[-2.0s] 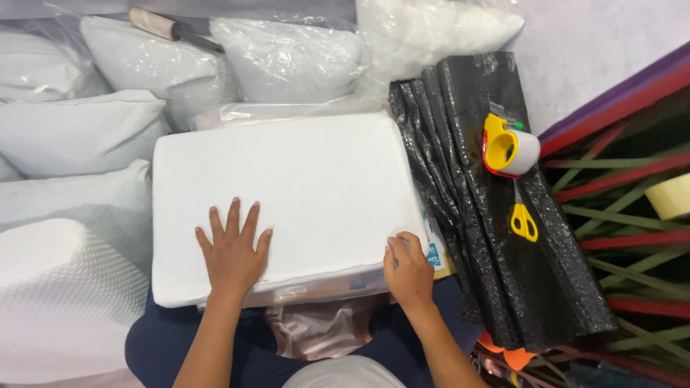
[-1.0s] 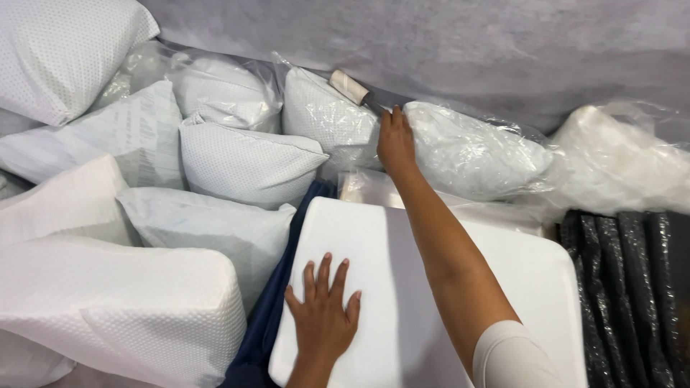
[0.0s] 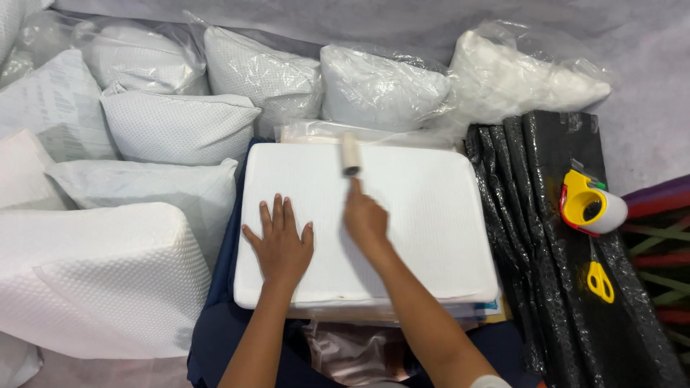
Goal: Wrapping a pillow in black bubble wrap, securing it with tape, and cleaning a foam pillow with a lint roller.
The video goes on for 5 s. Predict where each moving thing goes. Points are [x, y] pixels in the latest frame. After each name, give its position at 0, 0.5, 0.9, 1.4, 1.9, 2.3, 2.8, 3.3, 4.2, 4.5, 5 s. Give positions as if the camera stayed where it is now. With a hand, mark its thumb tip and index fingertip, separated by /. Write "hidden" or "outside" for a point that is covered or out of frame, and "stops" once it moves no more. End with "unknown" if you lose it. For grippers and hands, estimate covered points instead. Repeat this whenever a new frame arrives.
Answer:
lint roller: [353, 170] [477, 204] [362, 257] [515, 239] [488, 222] [505, 217] [421, 204] [425, 229] [503, 237] [477, 270] [457, 313]
left hand: [309, 223]/[289, 202] [297, 259]/[275, 238] [266, 252]/[263, 233] [295, 259]/[276, 238] [298, 261]/[277, 242] [297, 261]/[275, 242] [296, 262]/[275, 241] [295, 262]/[274, 241] [293, 263]/[273, 241] [362, 268]/[345, 233] [402, 283]/[396, 253]
right hand: [353, 198]/[355, 182] [462, 219]/[464, 208] [352, 283]/[352, 258] [493, 250]/[501, 250] [468, 230]/[472, 227] [480, 222]/[485, 221] [408, 216]/[408, 210] [412, 242]/[413, 237] [483, 261]/[487, 246] [461, 283]/[458, 275] [427, 315]/[430, 306]

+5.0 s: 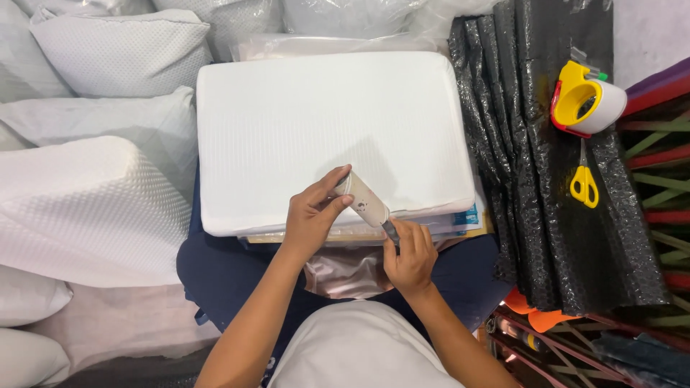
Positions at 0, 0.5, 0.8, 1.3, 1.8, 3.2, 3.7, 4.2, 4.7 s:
lint roller: [376, 214] [380, 224] [383, 235] [452, 198] [326, 216] [298, 167] [299, 98] [392, 86] [265, 231]
left hand: [353, 198]/[346, 167] [348, 207]/[346, 194] [347, 219]/[353, 210] [335, 254]/[326, 259] [313, 257]/[315, 243] [238, 176]/[217, 155] [225, 178]/[196, 161] [221, 175]/[193, 157] [187, 160]/[201, 155]
right hand: [387, 229]/[389, 221] [396, 238]/[397, 232] [404, 247]/[401, 240] [452, 224]/[464, 213] [342, 243]/[340, 226] [310, 190]/[309, 181] [306, 124]/[308, 108] [395, 106]/[396, 101] [279, 252]/[285, 248]

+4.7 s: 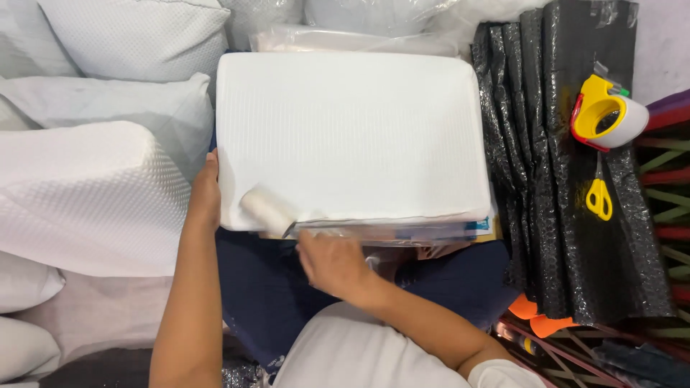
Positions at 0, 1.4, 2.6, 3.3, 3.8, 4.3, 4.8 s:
white contoured foam pillow: [351, 140] [356, 129] [346, 53] [362, 59] [363, 76] [364, 136] [349, 128]
lint roller: [287, 226] [326, 243] [582, 18] [309, 95] [501, 66] [584, 96] [494, 160]
left hand: [213, 150]/[223, 146] [247, 172]/[236, 165] [219, 29]/outside [247, 114]/[167, 27] [243, 125]/[156, 46] [214, 145]/[223, 130] [237, 158]/[221, 139]
right hand: [301, 249]/[306, 245] [343, 252]/[346, 243] [537, 57]/[544, 46] [314, 139]/[316, 106] [499, 101]/[503, 86] [570, 111]/[563, 105] [491, 174]/[501, 168]

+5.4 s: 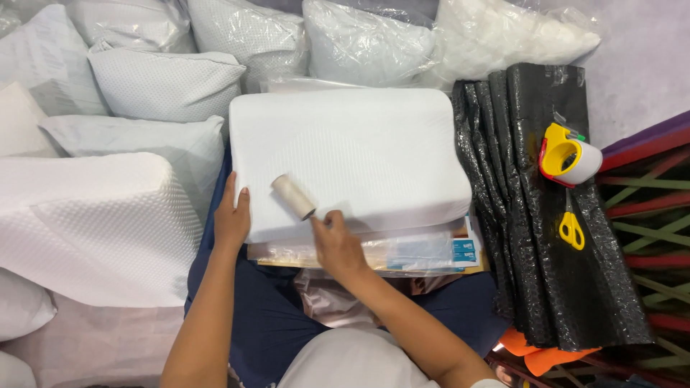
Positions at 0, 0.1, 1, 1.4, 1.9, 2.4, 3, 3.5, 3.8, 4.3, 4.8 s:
lint roller: [307, 211] [348, 194] [327, 161] [455, 140] [439, 163] [433, 150] [323, 97] [385, 105] [269, 115] [435, 154] [297, 249]
left hand: [243, 187]/[233, 173] [239, 189]/[230, 174] [242, 175]/[227, 162] [258, 181]/[242, 162] [255, 180]/[242, 161] [255, 183]/[242, 163] [252, 184]/[238, 162] [252, 183]/[242, 161] [252, 183]/[242, 161] [243, 179]/[233, 166] [219, 184]/[235, 175]
right hand: [317, 235]/[312, 221] [356, 219]/[354, 202] [341, 189]/[332, 171] [452, 155]/[455, 151] [440, 184]/[442, 178] [432, 169]/[437, 161] [333, 114]/[330, 107] [392, 119]/[390, 114] [281, 137]/[277, 126] [433, 171]/[438, 170] [309, 268]/[309, 257]

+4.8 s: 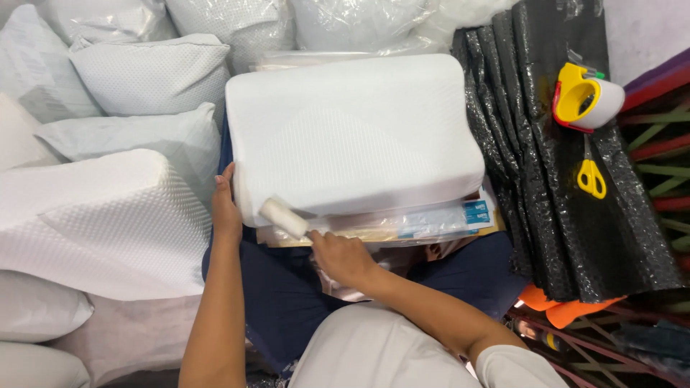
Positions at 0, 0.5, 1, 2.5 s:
lint roller: [302, 230] [447, 206] [461, 161] outside
left hand: [215, 173]/[232, 162] [294, 172]/[282, 151] [303, 175]/[296, 158] [300, 154]/[291, 133]
right hand: [317, 247]/[316, 236] [438, 222]/[445, 215] [459, 181]/[463, 172] [435, 147]/[447, 136]

